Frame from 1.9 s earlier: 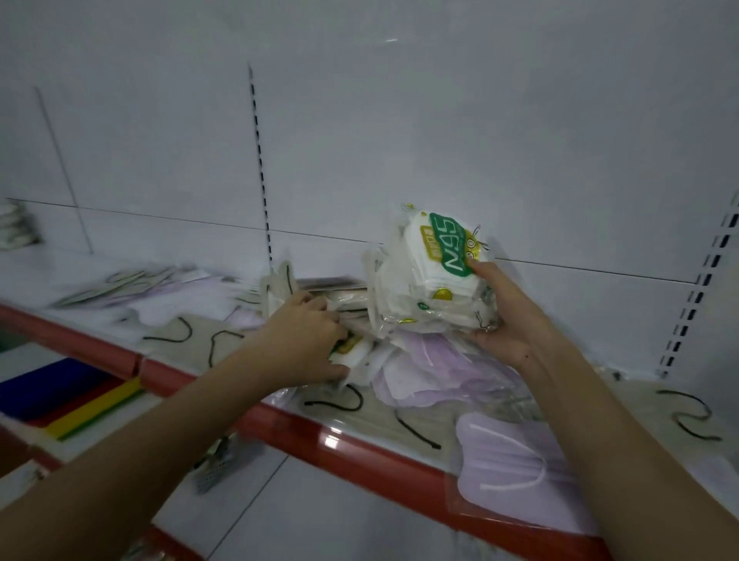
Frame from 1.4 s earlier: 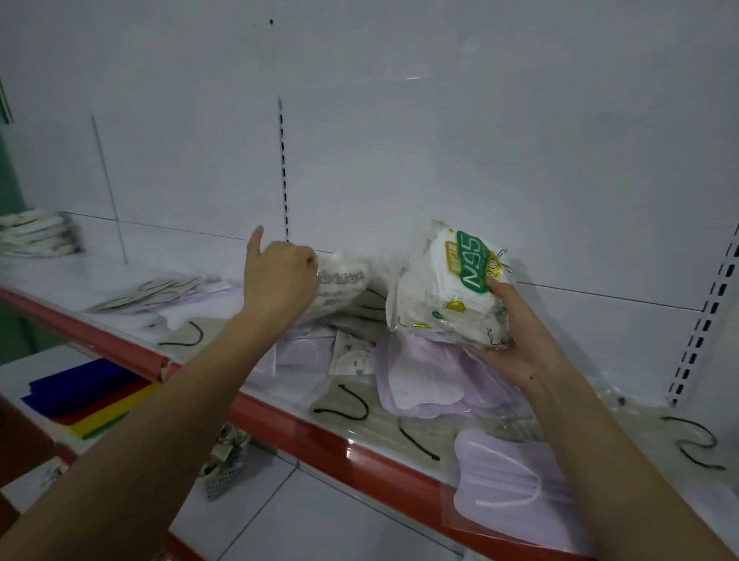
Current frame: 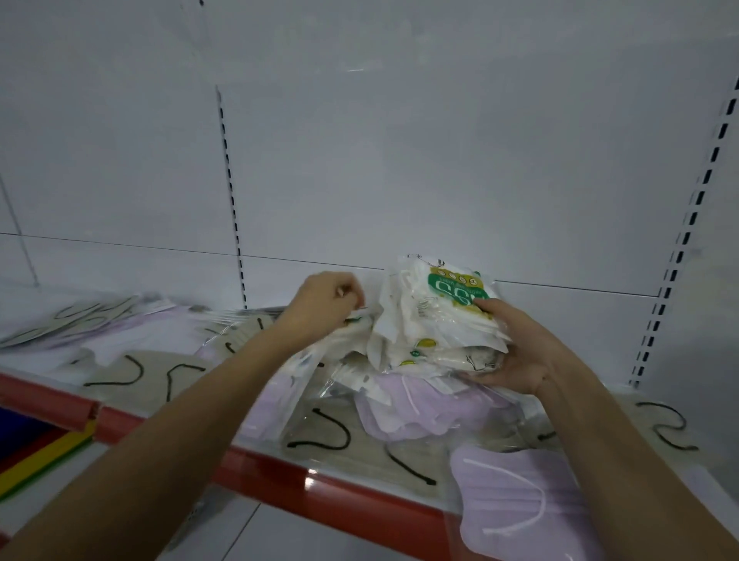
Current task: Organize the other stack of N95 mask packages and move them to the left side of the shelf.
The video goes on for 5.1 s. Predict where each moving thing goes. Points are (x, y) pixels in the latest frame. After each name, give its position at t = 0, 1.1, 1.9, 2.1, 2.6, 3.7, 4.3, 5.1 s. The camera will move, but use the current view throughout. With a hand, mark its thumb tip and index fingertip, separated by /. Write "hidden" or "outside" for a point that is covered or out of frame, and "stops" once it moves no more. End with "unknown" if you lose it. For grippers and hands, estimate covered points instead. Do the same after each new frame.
stack of white N95 mask packages: (439, 318) (428, 314) (447, 304) (441, 307) (432, 310) (442, 310) (475, 283) (394, 325)
single white N95 mask package: (343, 333) (405, 262) hidden hidden hidden hidden hidden hidden
left hand: (350, 295)/(365, 304) (412, 234)/(415, 215) (425, 267)/(406, 255) (424, 267)/(405, 257) (434, 261)/(414, 300) (447, 283)/(401, 306) (486, 259)/(423, 251) (381, 302)/(351, 280)
right hand: (467, 305)/(456, 314) (441, 291)/(455, 314) (525, 261)/(462, 286) (481, 269)/(486, 274) (466, 267)/(443, 289) (462, 283)/(459, 303) (506, 260)/(488, 258) (441, 277)/(433, 243)

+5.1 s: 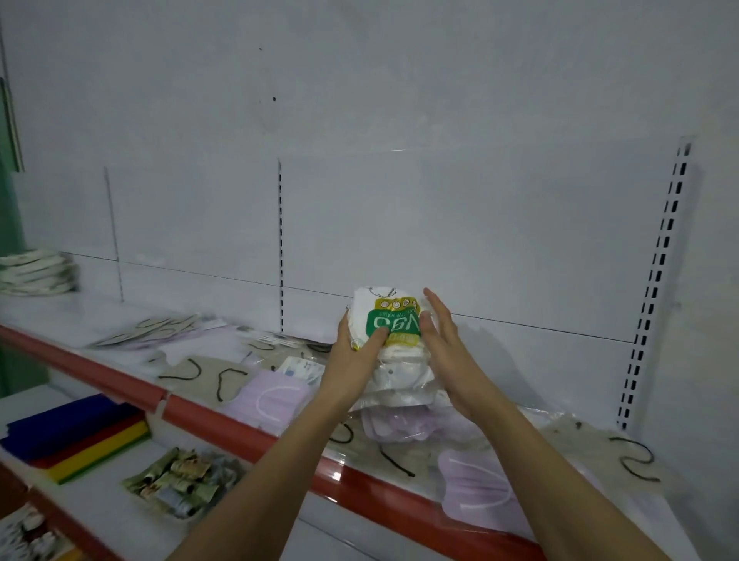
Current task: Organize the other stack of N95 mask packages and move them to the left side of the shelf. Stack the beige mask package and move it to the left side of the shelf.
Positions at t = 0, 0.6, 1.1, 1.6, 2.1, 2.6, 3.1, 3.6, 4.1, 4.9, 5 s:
stack of white N95 mask packages: (390, 345) (221, 318) (69, 321) (37, 306) (52, 293) (103, 285) (116, 289) (105, 285) stops
left hand: (383, 326)/(363, 309) (151, 293)/(111, 257) outside outside outside (27, 256)/(34, 253) (55, 288)/(54, 253) (39, 291)/(43, 254) (7, 283)/(30, 259) (19, 299)/(26, 306) (24, 312)/(27, 318)
right hand: (420, 307)/(423, 284) (180, 297)/(196, 264) (5, 291)/(26, 265) outside/(6, 254) outside/(11, 248) (50, 256)/(68, 251) (73, 253)/(91, 260) (48, 251)/(62, 245) (32, 257)/(44, 253) (28, 299)/(35, 321) (34, 315)/(37, 336)

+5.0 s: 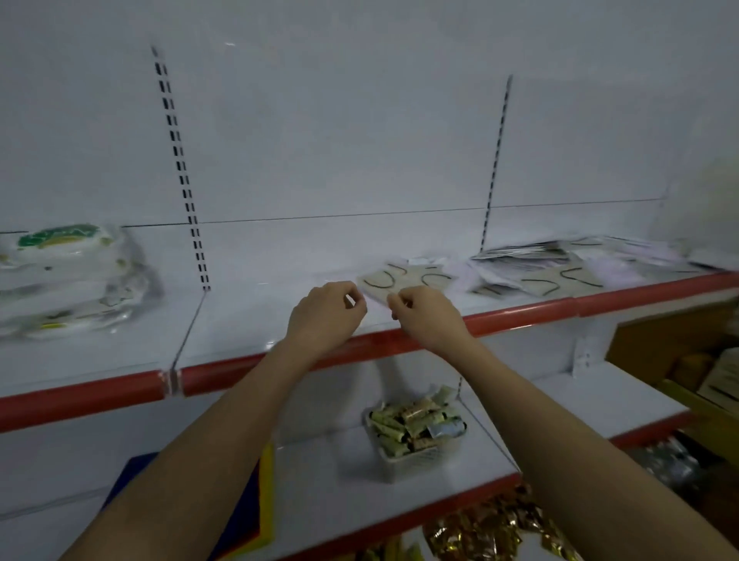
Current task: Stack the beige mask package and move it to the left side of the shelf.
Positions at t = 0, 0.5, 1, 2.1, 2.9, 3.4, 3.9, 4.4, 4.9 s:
stack of beige mask packages: (402, 281) (402, 281) (412, 251) (348, 248) (355, 251) (357, 254) (386, 230) (391, 246) (443, 241)
left hand: (361, 299)/(363, 307) (387, 296)/(398, 289) (387, 242)/(365, 234) (359, 240)/(354, 233) (363, 241)/(359, 235) (361, 240)/(347, 221) (378, 210)/(381, 219) (405, 241)/(389, 221) (457, 229)/(451, 223)
right hand: (394, 294)/(404, 320) (435, 278)/(441, 280) (423, 250)/(422, 255) (421, 244)/(422, 245) (428, 249)/(430, 256) (431, 238)/(438, 248) (415, 210)/(416, 215) (403, 247)/(401, 232) (467, 219)/(457, 222)

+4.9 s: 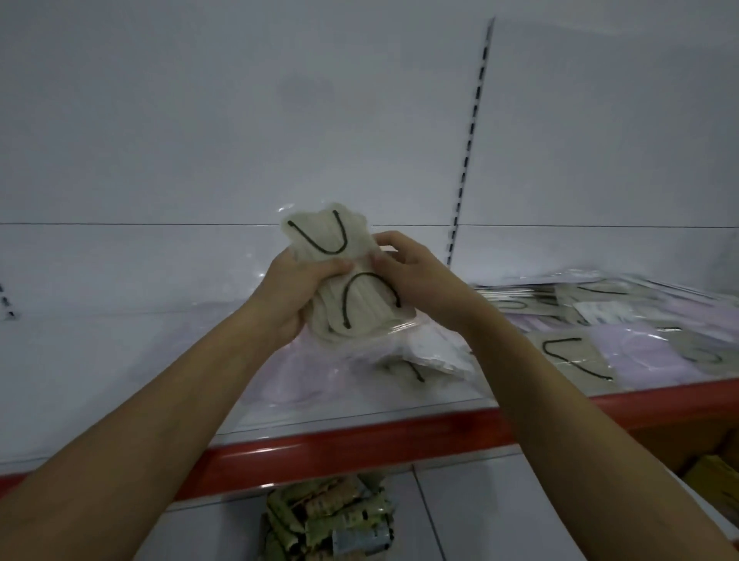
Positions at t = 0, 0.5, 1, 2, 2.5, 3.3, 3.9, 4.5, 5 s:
stack of beige mask packages: (344, 275) (431, 297) (511, 280) (486, 254) (441, 255) (451, 264) (474, 250) (424, 238) (486, 255)
left hand: (352, 263)/(352, 250) (441, 281)/(415, 270) (515, 231)/(502, 234) (476, 224)/(470, 220) (433, 227)/(420, 218) (440, 246)/(449, 226) (485, 219)/(462, 254) (412, 220)/(402, 194) (500, 246)/(457, 204)
right hand: (372, 247)/(361, 249) (532, 330)/(553, 324) (514, 255)/(516, 250) (537, 196)/(515, 209) (506, 266)/(508, 267) (524, 248)/(521, 256) (483, 261)/(476, 259) (497, 283)/(486, 265) (503, 261)/(490, 233)

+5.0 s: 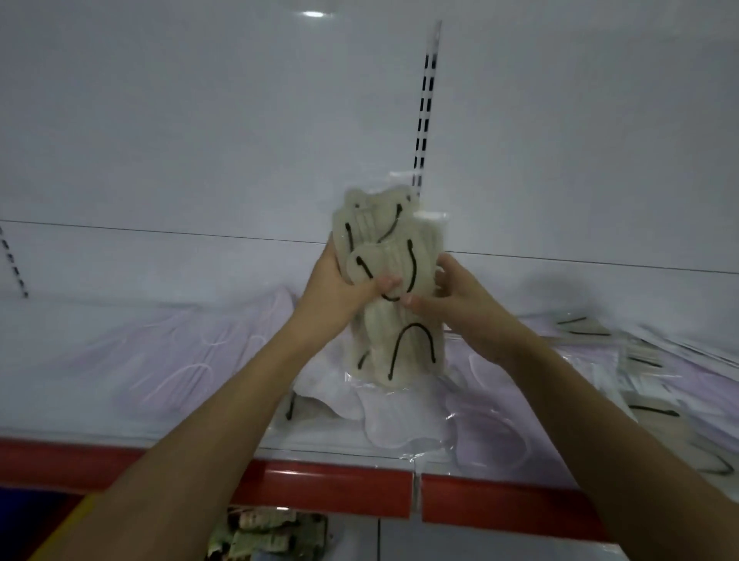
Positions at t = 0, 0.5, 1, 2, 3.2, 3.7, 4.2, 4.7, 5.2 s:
stack of beige mask packages: (390, 287) (248, 288) (163, 340) (177, 349) (176, 369) (245, 351) (309, 313) (315, 341) (288, 304)
left hand: (398, 279)/(367, 228) (251, 267)/(249, 256) (159, 313)/(161, 303) (162, 336)/(165, 320) (160, 350)/(179, 327) (186, 263)/(252, 318) (309, 316)/(252, 225) (333, 322)/(282, 262) (269, 290)/(255, 263)
right hand: (401, 297)/(410, 262) (338, 333)/(331, 333) (336, 360)/(337, 361) (297, 353)/(306, 371) (340, 278)/(336, 289) (302, 227)/(296, 230) (331, 293)/(353, 255) (329, 374)/(332, 319) (356, 340)/(352, 330)

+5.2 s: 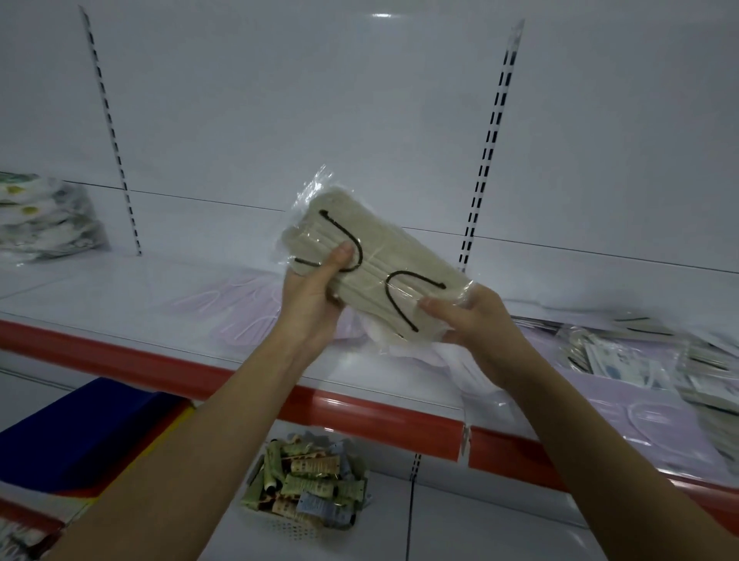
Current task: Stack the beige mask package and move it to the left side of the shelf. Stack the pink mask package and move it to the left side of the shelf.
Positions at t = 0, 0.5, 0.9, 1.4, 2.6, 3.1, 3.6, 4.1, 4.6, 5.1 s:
stack of beige mask packages: (372, 264) (392, 336) (366, 295) (210, 270) (154, 266) (137, 258) (113, 254) stops
pink mask package: (208, 298) (208, 298) (208, 298) (208, 298) (208, 298) (208, 298) (208, 298) (232, 285) (269, 251) (258, 262)
bunch of pink mask packages: (256, 318) (256, 318) (256, 318) (256, 318) (256, 318) (256, 318) (256, 318) (256, 318) (284, 318) (312, 257)
left hand: (354, 253)/(339, 233) (348, 348)/(355, 306) (325, 309)/(294, 209) (117, 249)/(63, 199) (114, 265)/(126, 247) (113, 251)/(128, 234) (153, 263)/(161, 269) (226, 300)/(214, 293) (259, 246)/(255, 215) (251, 244)/(264, 249)
right hand: (422, 304)/(418, 296) (435, 355)/(431, 322) (403, 313)/(401, 281) (233, 285)/(229, 268) (143, 256)/(168, 255) (154, 224)/(165, 229) (189, 249)/(187, 267) (289, 287)/(296, 285) (270, 300)/(300, 280) (326, 239)/(342, 204)

